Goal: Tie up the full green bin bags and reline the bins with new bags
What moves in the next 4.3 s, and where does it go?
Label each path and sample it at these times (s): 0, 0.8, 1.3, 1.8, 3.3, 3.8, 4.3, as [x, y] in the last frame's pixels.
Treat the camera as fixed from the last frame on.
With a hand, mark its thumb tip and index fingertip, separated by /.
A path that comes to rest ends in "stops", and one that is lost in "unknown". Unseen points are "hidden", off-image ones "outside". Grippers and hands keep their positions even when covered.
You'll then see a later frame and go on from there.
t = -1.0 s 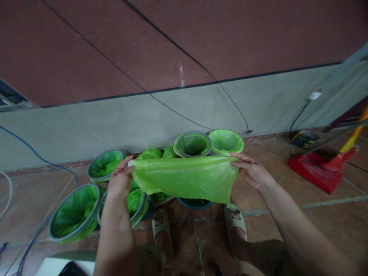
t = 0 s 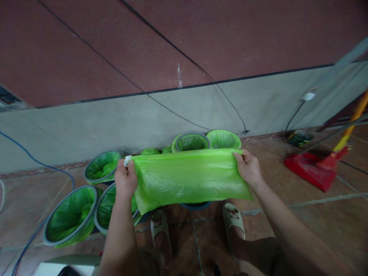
green bin bag: [189, 177] [161, 184] [188, 187] [194, 192] hidden [194, 187] [194, 190]
left hand: [134, 162]/[132, 165] [126, 170]/[125, 173] [183, 172]/[181, 171] unknown
right hand: [235, 153]/[233, 156] [206, 184]/[203, 175] [206, 195]/[202, 186] [198, 185]/[198, 176] unknown

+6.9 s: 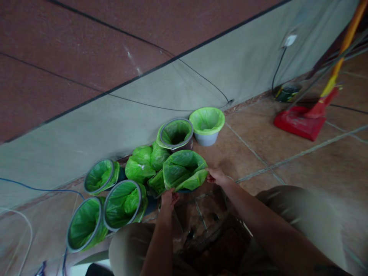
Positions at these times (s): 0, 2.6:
left hand: [173, 188]/[173, 190] [195, 168]/[193, 168]

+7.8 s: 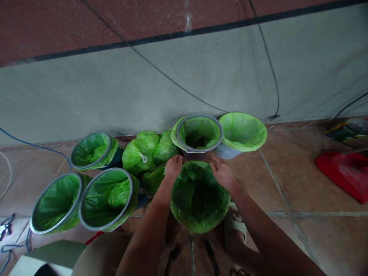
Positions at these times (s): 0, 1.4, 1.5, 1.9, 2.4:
green bin bag: [200, 196] [204, 190] [204, 191] [204, 192] [206, 193]
left hand: [182, 158]/[182, 159] [193, 157]/[194, 159] [194, 159]/[194, 160] [191, 169]/[188, 161] [183, 175]/[176, 167]

